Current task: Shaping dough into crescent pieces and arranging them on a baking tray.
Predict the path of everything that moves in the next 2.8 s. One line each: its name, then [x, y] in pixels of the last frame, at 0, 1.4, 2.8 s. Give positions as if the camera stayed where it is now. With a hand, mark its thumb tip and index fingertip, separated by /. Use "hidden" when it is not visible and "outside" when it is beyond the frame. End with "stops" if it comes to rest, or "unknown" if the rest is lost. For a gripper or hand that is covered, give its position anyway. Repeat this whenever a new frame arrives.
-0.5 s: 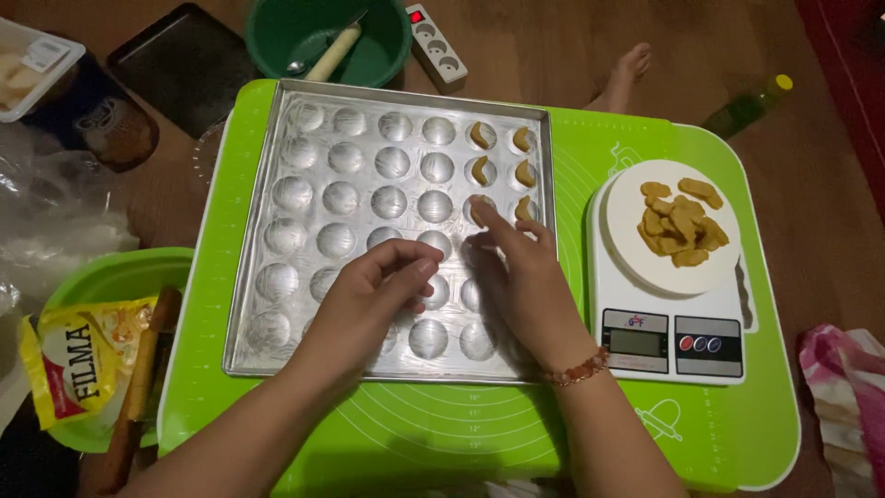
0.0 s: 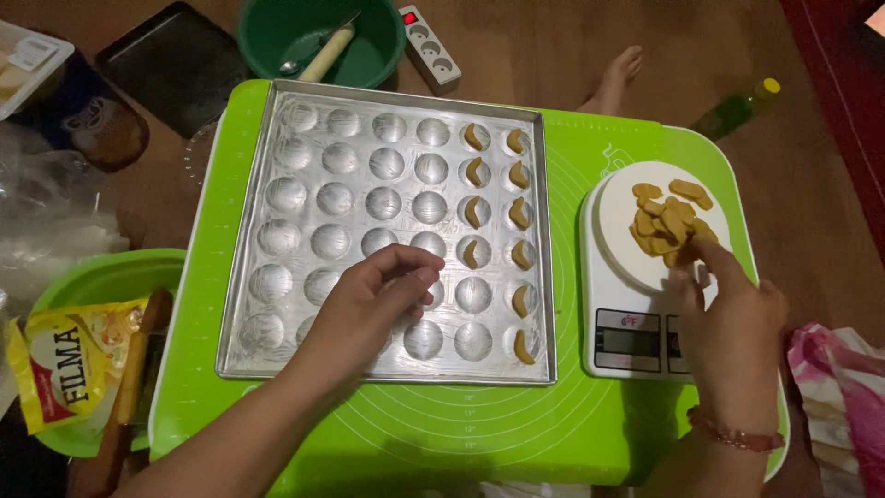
small tan dough piece: [680, 256] [684, 257] [474, 308]
left hand: [428, 277]/[440, 272] [444, 292]/[452, 280] [465, 308]/[470, 320]
right hand: [676, 279]/[692, 249] [689, 269]/[730, 240] [474, 320]/[504, 261]

